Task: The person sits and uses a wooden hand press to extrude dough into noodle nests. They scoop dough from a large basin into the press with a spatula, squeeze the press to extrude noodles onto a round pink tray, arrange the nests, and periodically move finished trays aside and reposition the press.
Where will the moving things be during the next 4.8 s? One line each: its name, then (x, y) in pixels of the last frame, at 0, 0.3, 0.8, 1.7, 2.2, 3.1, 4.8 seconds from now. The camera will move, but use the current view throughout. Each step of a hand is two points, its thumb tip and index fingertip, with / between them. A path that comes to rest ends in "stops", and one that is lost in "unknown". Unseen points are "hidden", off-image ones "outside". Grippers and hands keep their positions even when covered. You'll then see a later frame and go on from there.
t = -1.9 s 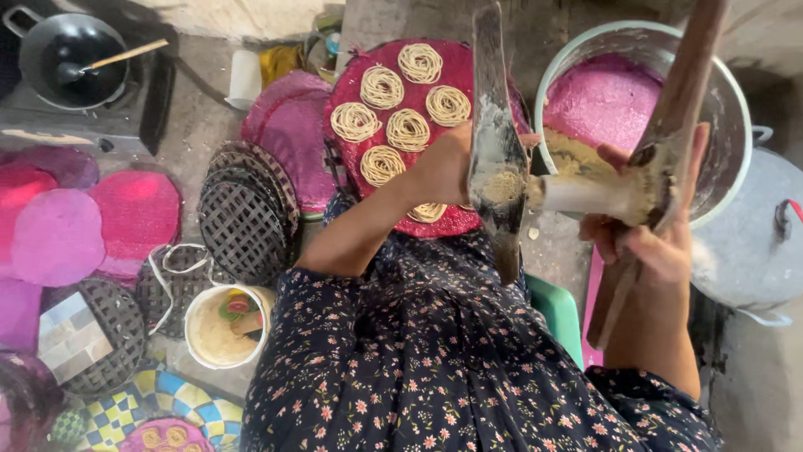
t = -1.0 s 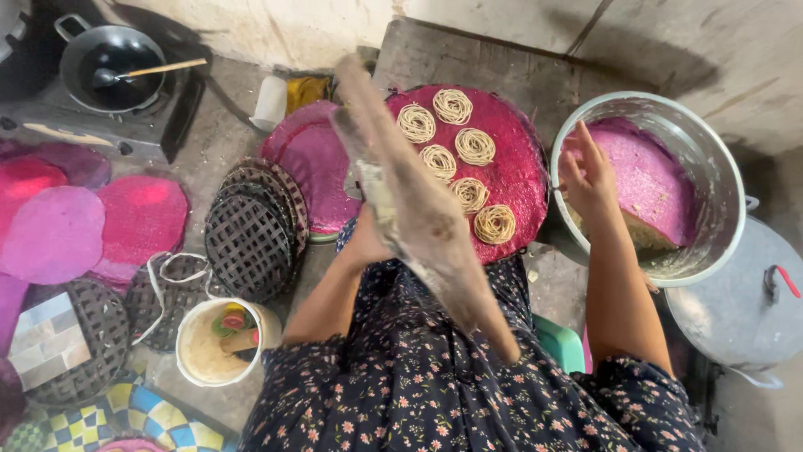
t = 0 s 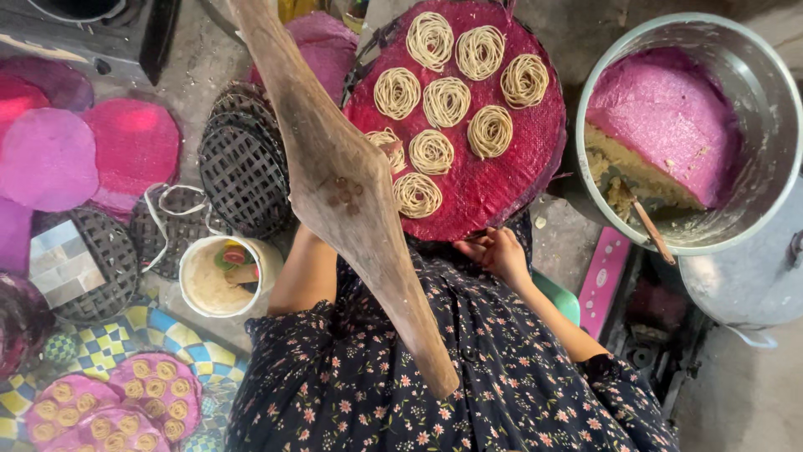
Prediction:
wooden noodle press: (341, 195) (339, 191) (539, 166) (591, 199) (595, 204) (576, 231) (601, 174)
red-lined round tray of noodle nests: (454, 122) (473, 106) (468, 118) stops
left hand: (294, 158)/(345, 133) (294, 168)/(347, 135) (490, 183)/(490, 153) (566, 82)/outside (507, 26)/(567, 35) (480, 52)/(539, 75) unknown
right hand: (491, 230)/(486, 228) (490, 220)/(470, 215) (595, 277)/(538, 209) (677, 281)/(574, 224) (660, 288)/(596, 235) (626, 323)/(593, 272) (647, 244)/(602, 235)

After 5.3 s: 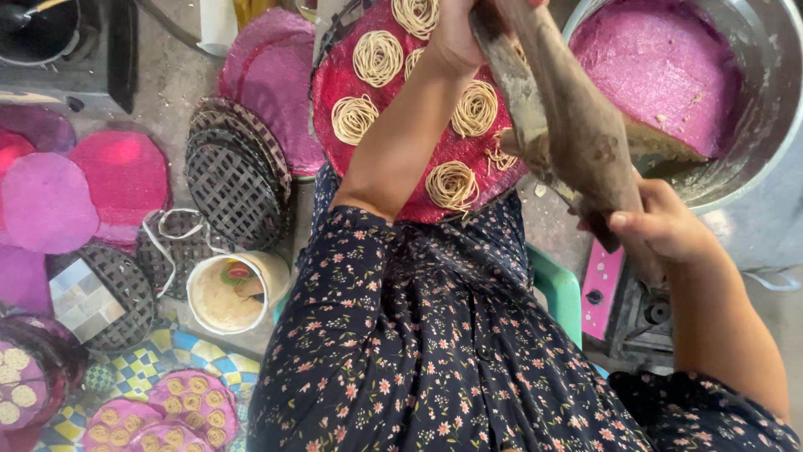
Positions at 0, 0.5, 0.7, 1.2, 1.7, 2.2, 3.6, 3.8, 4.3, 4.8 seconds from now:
wooden noodle press: (572, 132) (563, 137) (571, 161) (578, 153) (676, 129) (655, 119) (608, 128) stops
red-lined round tray of noodle nests: (427, 103) (427, 103) (427, 103) (427, 103) (427, 103) (427, 103) (435, 94) (440, 85) stops
right hand: (621, 223)/(596, 198) (601, 231)/(589, 208) (609, 250)/(597, 226) (605, 238)/(594, 217) (667, 204)/(637, 196) (645, 152)/(630, 151) (510, 180)/(514, 167) (554, 158)/(569, 137) (593, 142)/(578, 135) (633, 198)/(622, 197)

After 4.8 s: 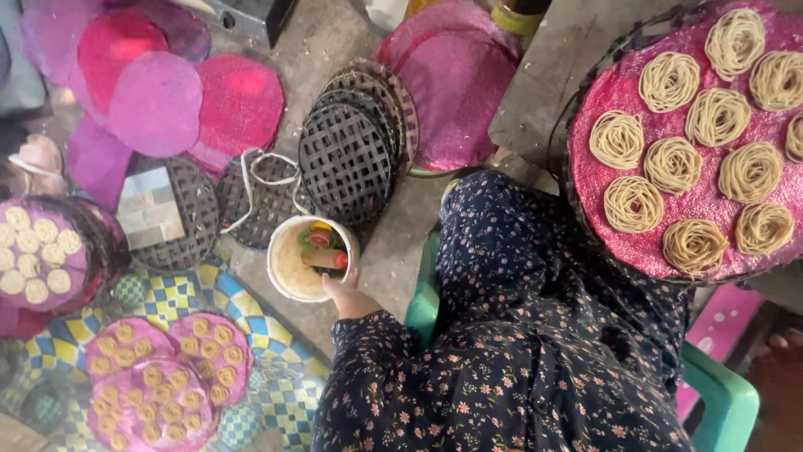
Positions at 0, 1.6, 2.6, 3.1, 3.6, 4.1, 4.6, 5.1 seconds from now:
white plastic bucket: (312, 259) (347, 173) (504, 247) (504, 244) (483, 244) (469, 236) (466, 239) (459, 239)
light green plastic mold: hidden hidden hidden hidden hidden (636, 260) (654, 262) (654, 262)
yellow plastic mold: hidden (376, 156) hidden hidden hidden (670, 273) outside outside
dark red plastic mold: hidden hidden hidden hidden hidden (649, 258) outside outside
coral red plastic mold: hidden (360, 145) hidden hidden hidden (647, 253) outside outside
left hand: (317, 265)/(335, 261) (320, 239)/(303, 219) (434, 281)/(421, 225) (433, 283)/(415, 222) (415, 287)/(392, 237) (398, 283)/(386, 251) (397, 286)/(382, 243) (391, 287)/(378, 254)
right hand: outside/(797, 330) (717, 258)/(735, 237) (487, 240)/(483, 212) (472, 196)/(458, 177) (457, 198)/(455, 184) (624, 282)/(638, 227) (753, 217)/outside (772, 194)/outside

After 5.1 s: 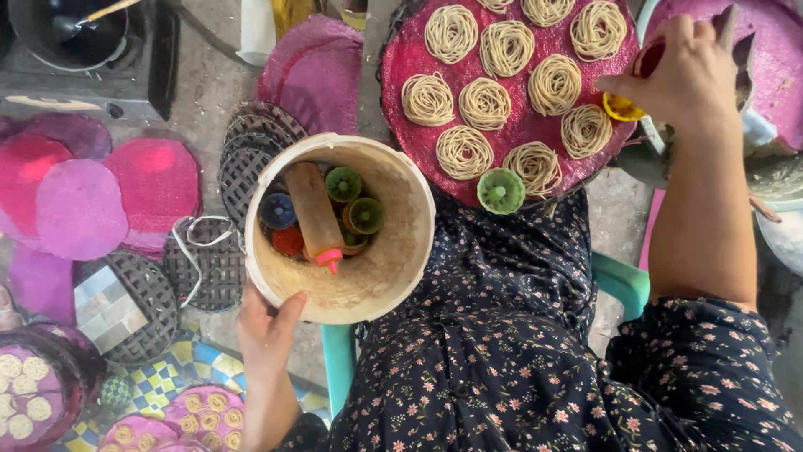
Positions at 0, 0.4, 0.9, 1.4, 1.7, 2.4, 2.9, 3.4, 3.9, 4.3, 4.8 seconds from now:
white plastic bucket: (340, 229) (341, 227) (338, 219) (328, 220) (324, 218) (324, 216) (258, 225) (286, 240) (304, 276) (317, 264) (329, 256)
dark red plastic mold: (647, 63) outside outside outside outside outside outside hidden hidden hidden hidden
coral red plastic mold: (654, 58) outside outside (409, 19) (411, 15) (409, 23) (413, 38) stops
left hand: (298, 295)/(277, 270) (299, 292)/(271, 258) (300, 284)/(273, 250) (293, 285)/(275, 262) (292, 282)/(267, 253) (297, 280)/(270, 250) (258, 285)/(233, 264) (290, 271)/(266, 268) (312, 307)/(297, 310) (316, 302)/(299, 302) (310, 211)/(296, 205)
right hand: (602, 88)/(668, 40) outside outside (393, 55)/(404, 6) (396, 49)/outside (398, 57)/(401, 7) outside (771, 97)/(751, 90) (720, 126)/(708, 123) (684, 130)/(681, 130) (636, 155)/(610, 149)

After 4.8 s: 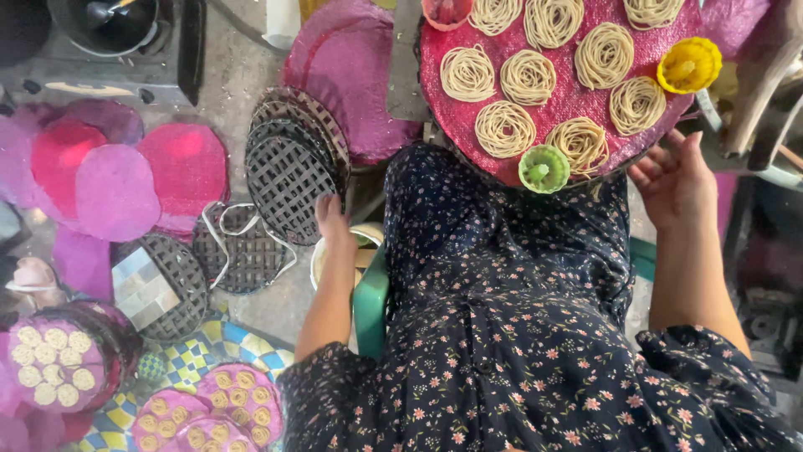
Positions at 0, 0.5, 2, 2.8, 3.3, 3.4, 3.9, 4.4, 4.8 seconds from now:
red-lined round tray of noodle nests: (560, 65) (577, 51) outside outside outside outside outside stops
light green plastic mold: (543, 169) (537, 169) outside outside outside outside (475, 4) stops
yellow plastic mold: (689, 65) (702, 53) outside outside outside outside outside stops
coral red plastic mold: (447, 9) outside hidden outside outside outside outside stops
left hand: (334, 197)/(320, 191) (444, 130)/(432, 100) outside outside outside outside (348, 24)/(329, 17) (436, 53)/(428, 21) (299, 156)/(292, 159)
right hand: (697, 135)/(665, 129) (637, 147)/(648, 122) outside outside outside outside outside outside (727, 14)/(727, 24)

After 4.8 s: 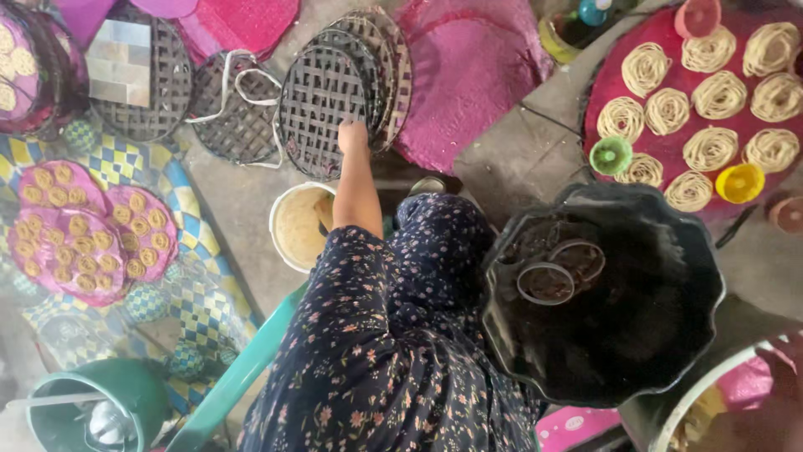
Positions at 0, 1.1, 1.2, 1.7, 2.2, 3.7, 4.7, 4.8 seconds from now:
dark woven lattice tray: (324, 113) (330, 115) (328, 111) (363, 41) (609, 263) (632, 323) (624, 360) (624, 360)
round pink mesh mat: (467, 88) (467, 88) (467, 88) (467, 88) (467, 88) (482, 79) (629, 152) (647, 228)
left hand: (362, 106)/(353, 100) (386, 157)/(369, 147) (381, 148)/(369, 142) (378, 112)/(369, 98) (453, 228)/(474, 208) (429, 106)/(437, 103) (634, 261)/(711, 310) (616, 359)/(681, 405)
right hand: (766, 353)/(757, 357) (732, 436)/(723, 434) (733, 438)/(723, 436) outside/(709, 449) (653, 419)/(666, 405) outside outside (632, 445)/(660, 442)

